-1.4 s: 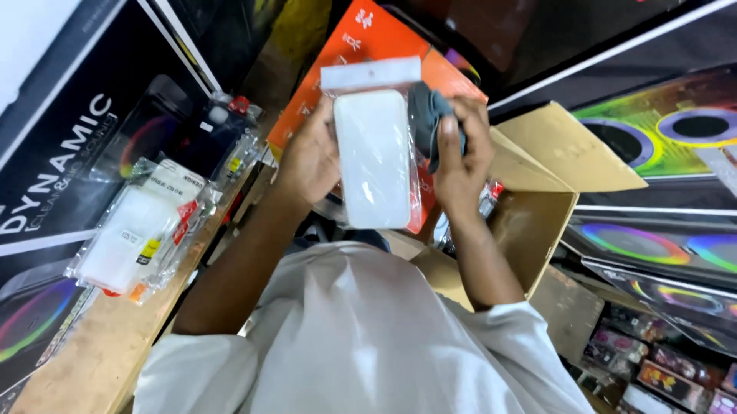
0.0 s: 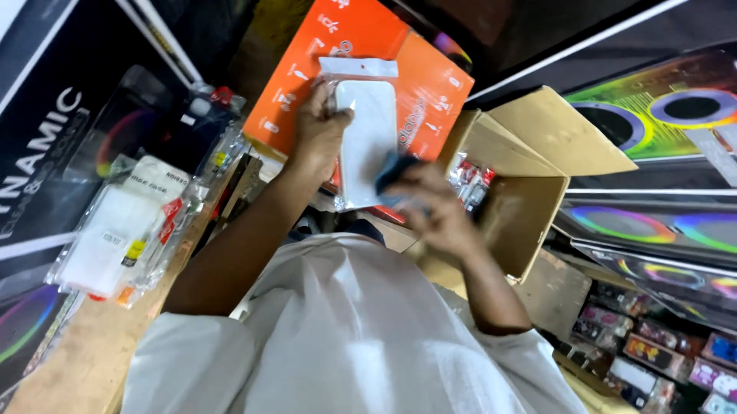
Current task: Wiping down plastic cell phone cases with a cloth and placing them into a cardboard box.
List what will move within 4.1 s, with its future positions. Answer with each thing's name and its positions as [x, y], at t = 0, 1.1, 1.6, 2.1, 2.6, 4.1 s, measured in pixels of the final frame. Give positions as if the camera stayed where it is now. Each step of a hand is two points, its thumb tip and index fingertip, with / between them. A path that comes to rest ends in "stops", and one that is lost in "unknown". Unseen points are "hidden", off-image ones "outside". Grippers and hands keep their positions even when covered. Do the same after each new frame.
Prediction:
clear flowered phone case in plastic sleeve: [366, 138] [370, 143] [349, 151] [365, 150] [341, 144] [510, 198]
blue-gray cloth: [395, 178] [451, 117] [385, 95] [403, 93] [442, 37] [443, 83]
left hand: [350, 116]/[340, 85] [357, 135]/[348, 104] [337, 152]/[334, 113] [338, 156]/[337, 123] [279, 165]/[292, 124] [492, 213]/[484, 189]
right hand: [398, 206]/[385, 193] [445, 116]/[457, 119] [371, 126]/[366, 103] [403, 104]/[397, 86] [398, 66]/[415, 23] [484, 241]/[500, 212]

